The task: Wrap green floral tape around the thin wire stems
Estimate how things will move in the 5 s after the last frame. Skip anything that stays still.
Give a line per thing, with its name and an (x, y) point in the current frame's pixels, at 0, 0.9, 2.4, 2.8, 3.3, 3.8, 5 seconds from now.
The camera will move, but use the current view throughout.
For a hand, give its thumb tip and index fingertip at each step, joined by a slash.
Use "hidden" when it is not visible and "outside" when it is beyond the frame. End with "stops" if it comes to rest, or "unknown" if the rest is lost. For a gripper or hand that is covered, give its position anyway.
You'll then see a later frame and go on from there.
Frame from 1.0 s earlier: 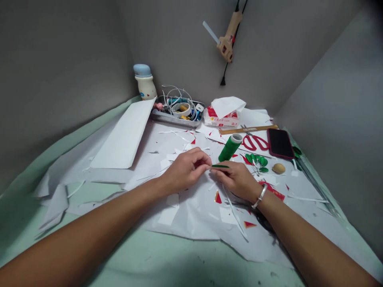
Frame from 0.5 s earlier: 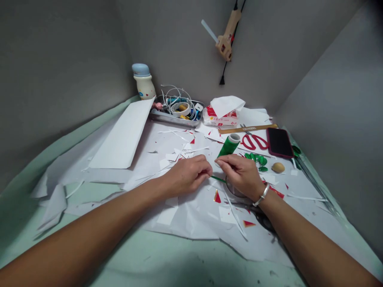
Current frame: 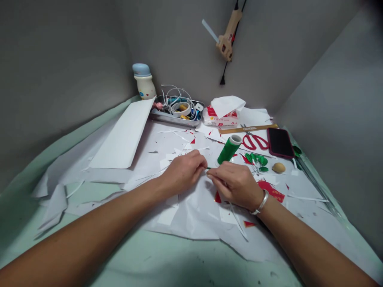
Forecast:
thin green-wrapped wire stem: (209, 168) (213, 171) (213, 162) (222, 173) (215, 177) (212, 159) (215, 161)
left hand: (202, 169)/(205, 170) (204, 170)/(208, 173) (201, 163)/(207, 164) (209, 170)/(215, 172) (205, 173)/(212, 176) (200, 161)/(206, 161) (203, 161)/(208, 161)
right hand: (213, 179)/(209, 179) (219, 167)/(213, 169) (213, 180)/(208, 179) (216, 169)/(212, 171) (217, 170)/(213, 170) (212, 181)/(207, 181) (213, 178)/(208, 179)

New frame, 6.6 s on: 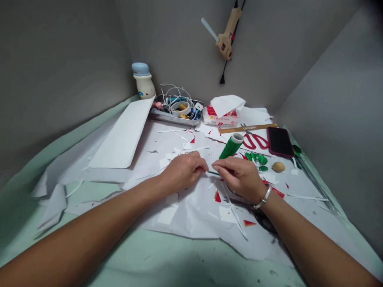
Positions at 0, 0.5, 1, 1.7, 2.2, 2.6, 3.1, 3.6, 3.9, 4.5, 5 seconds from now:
thin green-wrapped wire stem: (213, 173) (211, 162) (219, 175) (217, 162) (219, 179) (211, 160) (218, 163) (221, 180) (211, 159) (217, 162) (219, 175)
left hand: (202, 170)/(209, 173) (199, 163)/(205, 164) (207, 173)/(213, 174) (206, 164)/(209, 165) (206, 175)/(212, 179) (200, 162)/(204, 164) (206, 164)/(209, 166) (209, 177)/(215, 179) (201, 161)/(204, 162) (206, 163)/(210, 165) (207, 171)/(214, 175)
right hand: (217, 169)/(212, 170) (213, 178)/(208, 179) (220, 161)/(217, 164) (216, 170)/(210, 171) (220, 164)/(215, 165) (212, 180)/(206, 181) (213, 175)/(208, 176) (218, 165)/(213, 167) (210, 182)/(206, 183) (211, 178)/(208, 179) (220, 163)/(215, 164)

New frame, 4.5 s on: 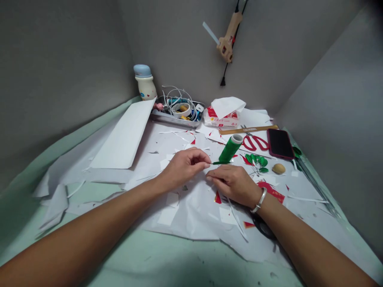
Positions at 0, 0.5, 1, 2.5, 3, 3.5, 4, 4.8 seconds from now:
thin green-wrapped wire stem: (217, 163) (220, 176) (212, 163) (215, 160) (223, 176) (219, 182) (212, 166) (217, 181)
left hand: (207, 164)/(210, 166) (208, 173)/(214, 176) (200, 163)/(205, 165) (207, 162)/(208, 163) (211, 174)/(215, 176) (207, 177)/(212, 180) (200, 166)/(206, 169) (205, 177)/(211, 180)
right hand: (211, 179)/(208, 181) (220, 164)/(215, 165) (212, 180)/(208, 181) (213, 177)/(208, 179) (217, 168)/(213, 171) (220, 166)/(215, 168) (213, 178)/(208, 178) (219, 167)/(214, 168)

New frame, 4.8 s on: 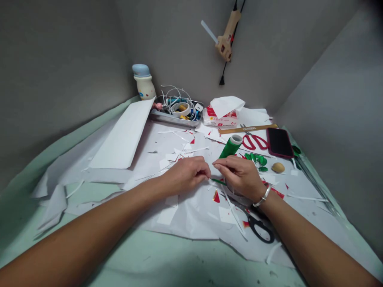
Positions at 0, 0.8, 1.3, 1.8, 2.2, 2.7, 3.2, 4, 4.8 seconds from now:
thin green-wrapped wire stem: (216, 180) (222, 176) (217, 181) (211, 166) (222, 175) (212, 163) (216, 180) (222, 170) (213, 157)
left hand: (204, 176)/(211, 179) (209, 173)/(214, 175) (206, 177)/(212, 179) (200, 165)/(205, 168) (209, 173)/(214, 174) (199, 164)/(205, 166) (204, 177)/(210, 179) (210, 171)/(214, 172) (202, 161)/(204, 161)
right hand: (218, 166)/(213, 168) (218, 165)/(213, 167) (218, 166)/(213, 168) (212, 177)/(207, 178) (218, 164)/(214, 168) (210, 179)/(206, 181) (218, 166)/(214, 168) (217, 167)/(212, 169) (212, 177)/(206, 179)

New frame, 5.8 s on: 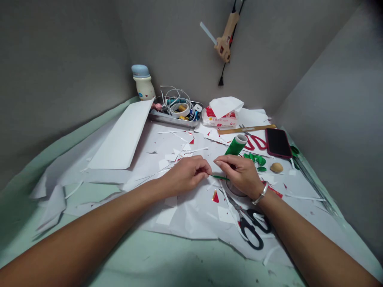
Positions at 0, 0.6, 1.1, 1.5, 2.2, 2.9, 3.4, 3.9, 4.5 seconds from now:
thin green-wrapped wire stem: (218, 177) (212, 163) (221, 174) (212, 174) (212, 173) (213, 174) (212, 161) (220, 169) (219, 179)
left hand: (204, 174)/(211, 177) (200, 164)/(204, 165) (209, 174)/(212, 174) (201, 171)/(208, 174) (201, 171)/(208, 173) (202, 171)/(209, 174) (200, 163)/(203, 163) (208, 170)/(211, 170) (207, 175)/(213, 178)
right hand: (219, 164)/(214, 165) (210, 180)/(205, 180) (215, 166)/(211, 169) (215, 170)/(210, 171) (215, 171)/(209, 171) (216, 168)/(210, 169) (210, 178)/(205, 180) (216, 166)/(212, 168) (219, 162)/(215, 163)

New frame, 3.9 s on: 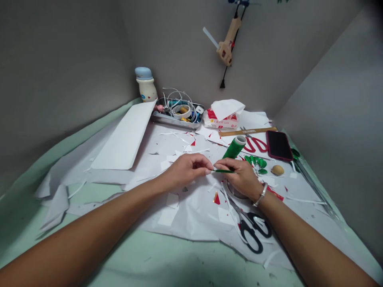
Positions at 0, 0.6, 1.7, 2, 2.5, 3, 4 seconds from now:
thin green-wrapped wire stem: (221, 171) (221, 181) (217, 163) (211, 172) (211, 167) (213, 162) (213, 174)
left hand: (210, 171)/(213, 172) (209, 176)/(215, 180) (206, 166)/(208, 165) (202, 171)/(209, 173) (200, 167)/(206, 168) (201, 165)/(207, 166) (202, 173)/(208, 175)
right hand: (218, 167)/(214, 169) (220, 164)/(216, 165) (213, 177)/(208, 178) (217, 172)/(212, 173) (214, 178)/(208, 179) (214, 179)/(209, 179) (217, 171)/(212, 172)

